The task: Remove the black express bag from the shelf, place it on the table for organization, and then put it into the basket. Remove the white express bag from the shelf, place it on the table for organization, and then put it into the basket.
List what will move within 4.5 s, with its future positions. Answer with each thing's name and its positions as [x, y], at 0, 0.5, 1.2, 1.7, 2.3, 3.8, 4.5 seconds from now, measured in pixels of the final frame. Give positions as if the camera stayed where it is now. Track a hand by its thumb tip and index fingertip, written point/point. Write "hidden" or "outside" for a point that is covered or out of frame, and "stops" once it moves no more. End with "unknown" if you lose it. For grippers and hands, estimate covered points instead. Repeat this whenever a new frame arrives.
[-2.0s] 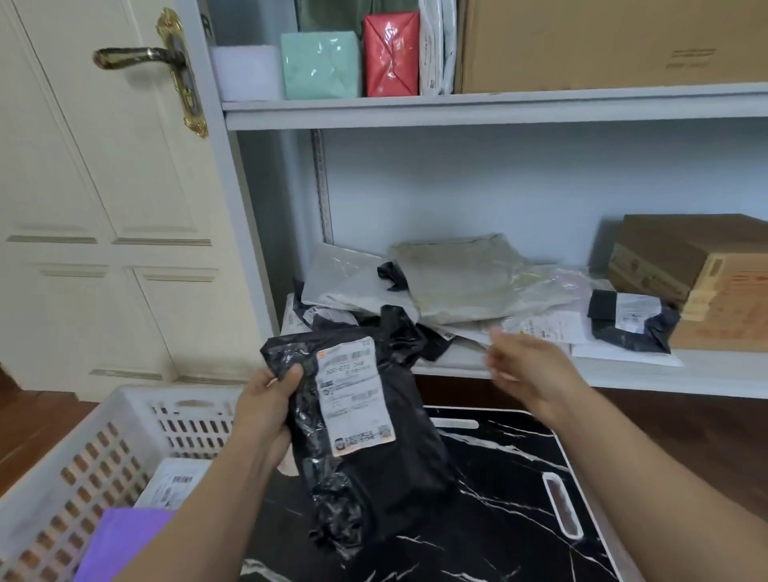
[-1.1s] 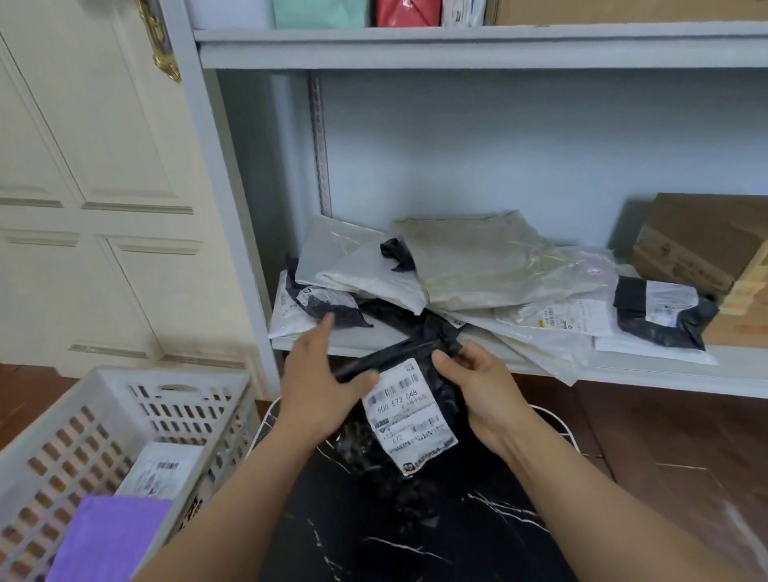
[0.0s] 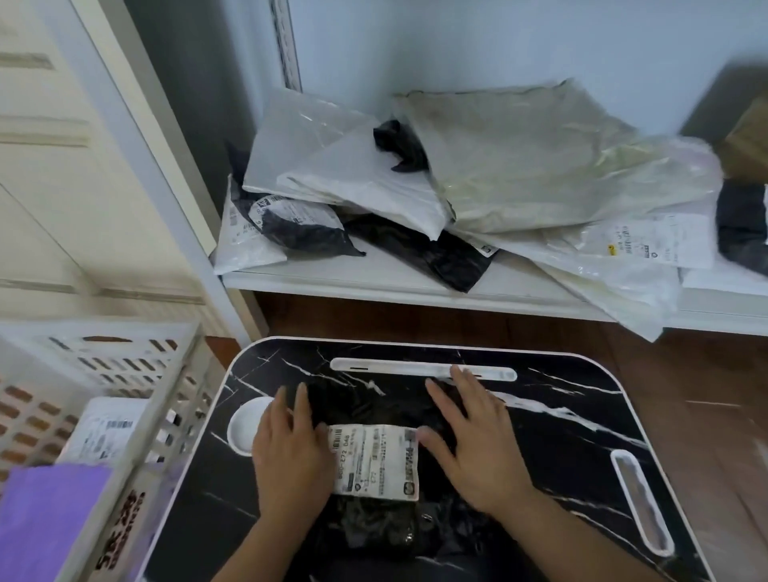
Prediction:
large black express bag: [390, 470] [380, 478] [375, 483] [372, 488] outside hidden hidden
left hand: [319, 421]/[301, 390] [385, 468]/[372, 407] [374, 503]/[356, 446] [324, 456]/[314, 441] outside [71, 377]/[74, 350] [369, 242]/[383, 234]
right hand: [420, 422]/[426, 376] [370, 490]/[381, 405] [368, 530]/[387, 453] [395, 442]/[423, 377] outside [142, 352]/[141, 317] [535, 232]/[507, 215]

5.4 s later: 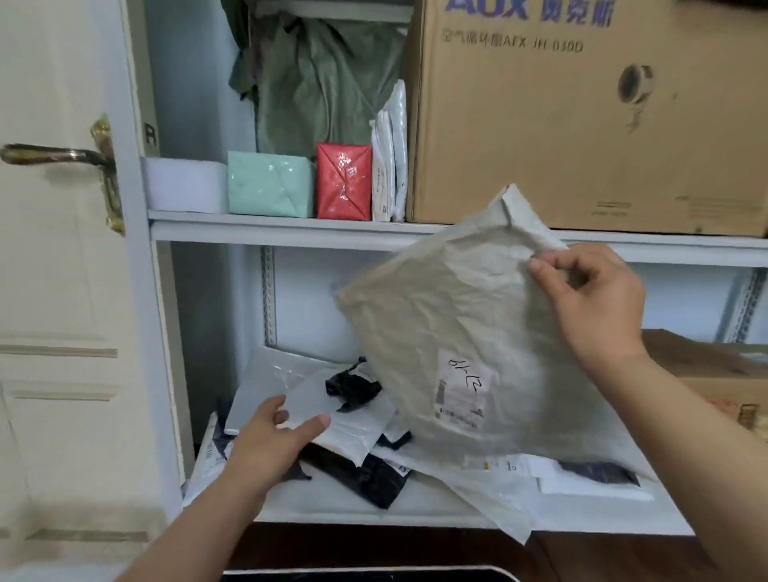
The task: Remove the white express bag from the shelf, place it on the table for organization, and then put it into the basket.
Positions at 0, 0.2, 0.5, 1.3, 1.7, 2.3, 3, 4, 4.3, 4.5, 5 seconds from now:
large off-white express bag with handwritten label: [486, 342] [436, 391] [358, 570] outside outside outside outside outside outside outside outside
left hand: [326, 413]/[288, 389] [303, 445]/[274, 434] outside/[219, 576] outside outside outside outside outside outside outside outside
right hand: [531, 259]/[532, 263] [535, 271]/[541, 277] [455, 490]/[474, 438] outside outside outside outside/[432, 573] [433, 563]/[435, 575] [437, 563]/[431, 559] outside outside/[386, 576]

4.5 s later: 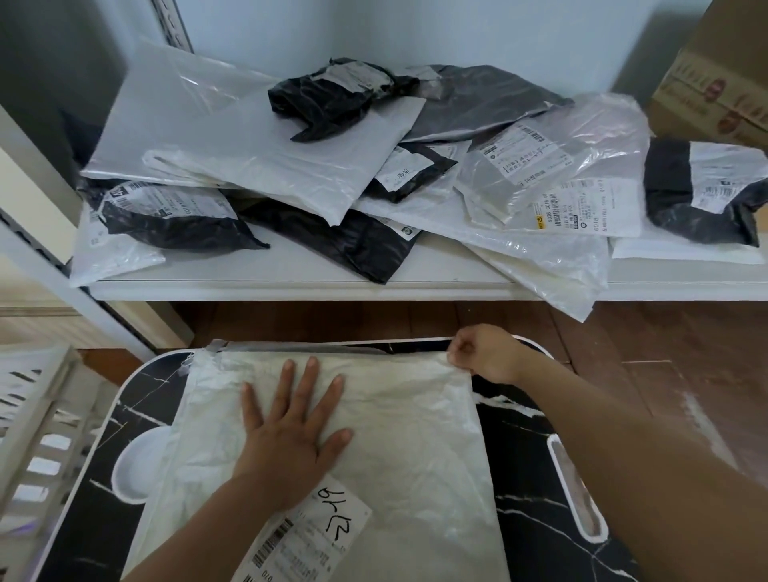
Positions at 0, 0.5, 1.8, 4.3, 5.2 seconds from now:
large off-white express bag with handwritten label: [326, 480] [328, 491] [326, 527] outside outside
left hand: [344, 423]/[334, 374] [337, 429]/[323, 367] outside/[257, 501] outside outside
right hand: [450, 357]/[452, 362] [366, 396]/[384, 358] outside/[420, 506] [46, 543]/[75, 505] [48, 385]/[85, 362]

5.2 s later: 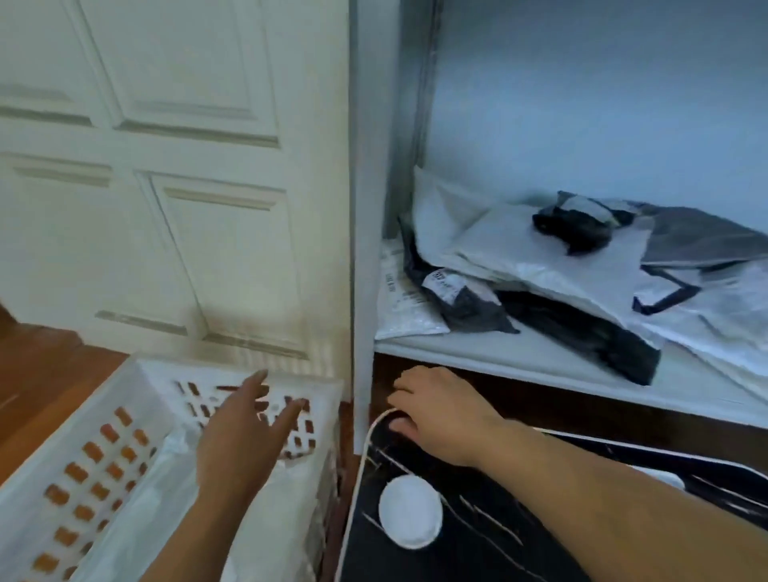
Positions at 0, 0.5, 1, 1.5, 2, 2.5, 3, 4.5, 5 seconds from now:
white padded express bag: [558, 258] [558, 258] [565, 358] [633, 512] outside outside outside outside outside
left hand: [304, 400]/[267, 369] [529, 298]/[519, 302] [563, 356]/[532, 358] outside/[609, 500] outside/[528, 558] outside/[551, 506] outside/[545, 516] [579, 546]/[550, 496] [569, 538]/[538, 502]
right hand: [384, 418]/[388, 403] [619, 353]/[600, 320] [661, 512]/[648, 520] outside/[750, 497] outside/[763, 573] outside/[647, 528] outside/[630, 530] [593, 547]/[587, 498] outside/[607, 515]

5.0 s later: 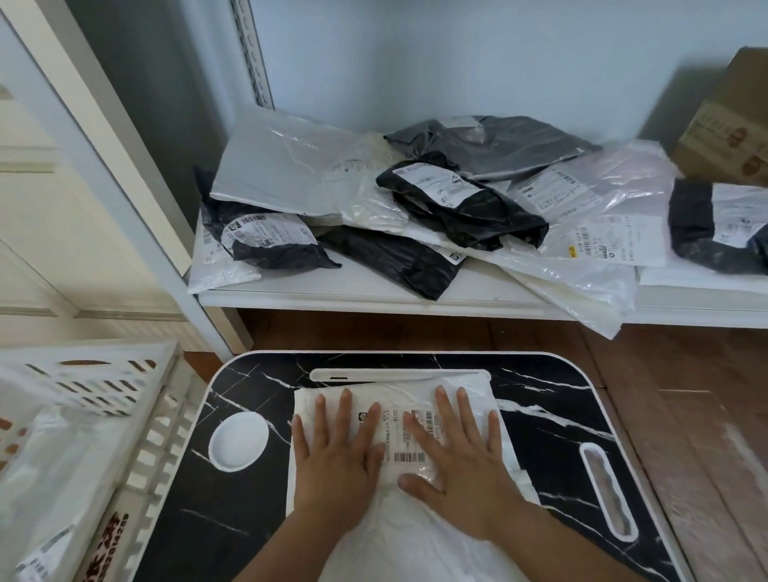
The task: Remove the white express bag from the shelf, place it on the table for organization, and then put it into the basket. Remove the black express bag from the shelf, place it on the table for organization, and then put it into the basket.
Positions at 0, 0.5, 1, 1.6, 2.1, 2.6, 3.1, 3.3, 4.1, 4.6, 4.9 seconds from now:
white padded express bag: [406, 480] [414, 501] [410, 504] [397, 516] outside outside outside outside [25, 561] stops
left hand: [373, 439]/[363, 413] [405, 561]/[380, 499] [409, 552]/[392, 488] [315, 482]/[302, 450] outside outside outside [111, 576]/[39, 552] [43, 463]/[33, 449] [303, 254]/[299, 239] [389, 240]/[380, 231]
right hand: [398, 471]/[412, 414] [417, 578]/[431, 502] [418, 567]/[423, 481] [473, 461]/[484, 460] outside/[68, 325] outside [78, 551]/[94, 524] [81, 526]/[94, 509] [92, 442]/[110, 424] [416, 272]/[433, 259] [470, 272]/[456, 243]

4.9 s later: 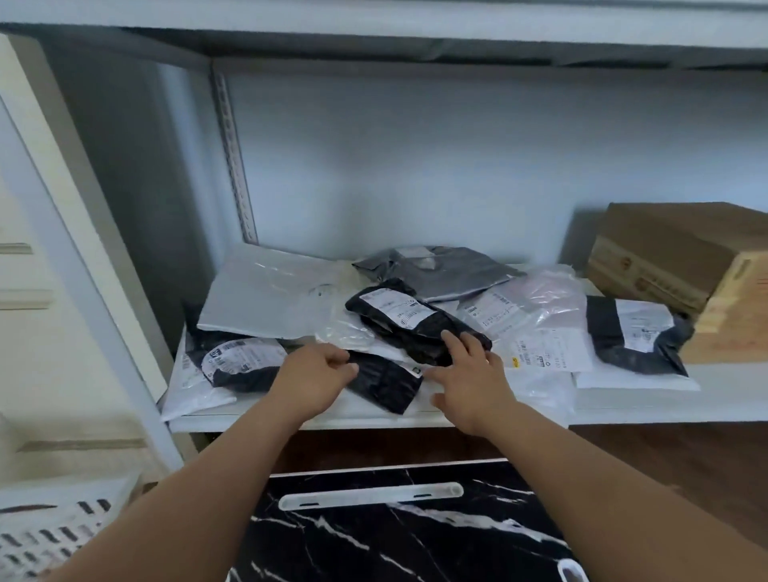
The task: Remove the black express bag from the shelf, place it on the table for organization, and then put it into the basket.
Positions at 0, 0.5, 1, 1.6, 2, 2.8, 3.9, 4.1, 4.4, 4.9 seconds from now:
small black express bag: [410, 322] [371, 343] [387, 524] outside outside outside outside outside outside [287, 559]
left hand: [355, 365]/[348, 356] [359, 330]/[346, 344] [377, 518]/[385, 495] outside/[294, 567] outside outside outside outside/[343, 562] outside/[375, 539] [238, 568]/[232, 563]
right hand: [428, 388]/[415, 361] [409, 395]/[399, 375] [416, 535]/[391, 528] outside outside/[407, 557] outside outside outside/[433, 546] outside [296, 551]/[309, 536]

